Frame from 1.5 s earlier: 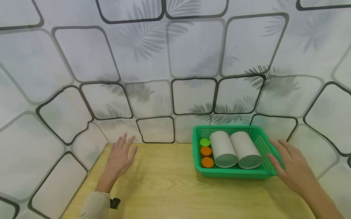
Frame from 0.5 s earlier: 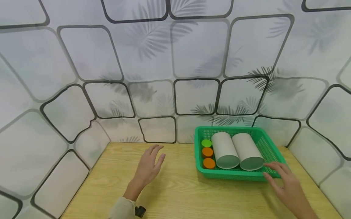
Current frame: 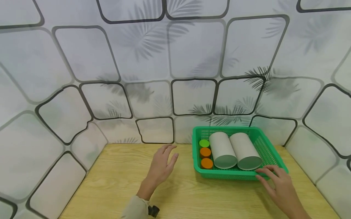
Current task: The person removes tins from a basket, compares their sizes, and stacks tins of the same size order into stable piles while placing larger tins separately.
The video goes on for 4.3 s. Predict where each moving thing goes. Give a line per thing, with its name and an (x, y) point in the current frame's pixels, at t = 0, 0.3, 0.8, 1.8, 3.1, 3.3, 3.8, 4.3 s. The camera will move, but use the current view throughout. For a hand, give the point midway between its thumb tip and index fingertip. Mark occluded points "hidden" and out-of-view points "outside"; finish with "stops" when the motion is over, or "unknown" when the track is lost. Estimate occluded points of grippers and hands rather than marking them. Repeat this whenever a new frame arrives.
small orange tin: (207, 164) (207, 164) (207, 164) (210, 163) (211, 162) (211, 160) (208, 156) (201, 150)
left hand: (177, 150) (186, 149) (205, 154) (214, 164) (211, 162) (210, 161) (208, 155) (206, 151)

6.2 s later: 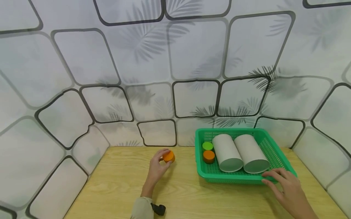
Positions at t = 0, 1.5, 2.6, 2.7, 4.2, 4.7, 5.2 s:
left hand: (171, 156) (168, 158) (175, 154) (178, 153) (211, 155) (215, 156) (215, 158)

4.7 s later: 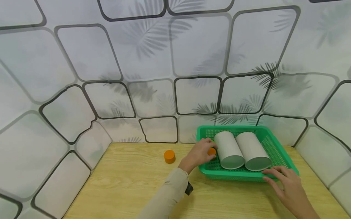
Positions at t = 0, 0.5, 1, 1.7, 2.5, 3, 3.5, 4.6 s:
small orange tin: (212, 153) (214, 152) (215, 154) (215, 154) (212, 148) (200, 147) (184, 147) (169, 151)
left hand: (216, 153) (216, 155) (216, 154) (216, 155) (216, 148) (204, 146) (187, 145) (170, 149)

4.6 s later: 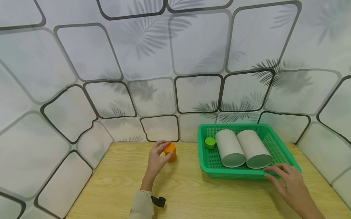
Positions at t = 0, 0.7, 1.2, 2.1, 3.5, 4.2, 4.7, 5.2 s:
left hand: (171, 148) (171, 149) (171, 149) (170, 145) (208, 141) (214, 141) (215, 143) (217, 143)

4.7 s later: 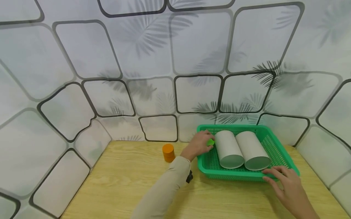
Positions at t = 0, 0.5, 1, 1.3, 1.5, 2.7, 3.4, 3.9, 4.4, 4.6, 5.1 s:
small green tin: (211, 143) (213, 143) hidden hidden hidden (211, 144) (204, 148) (190, 146) (178, 143) (173, 142) (167, 143)
left hand: (214, 144) (215, 144) (215, 146) (214, 147) (213, 147) (213, 144) (207, 147) (194, 144) (179, 142) (174, 141) (168, 141)

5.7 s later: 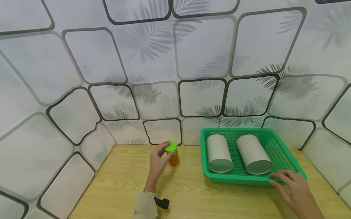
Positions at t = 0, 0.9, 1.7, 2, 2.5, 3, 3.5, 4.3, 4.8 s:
left hand: (172, 147) (173, 148) (173, 143) (176, 144) (184, 146) (195, 149) (210, 148) (223, 142) (226, 142)

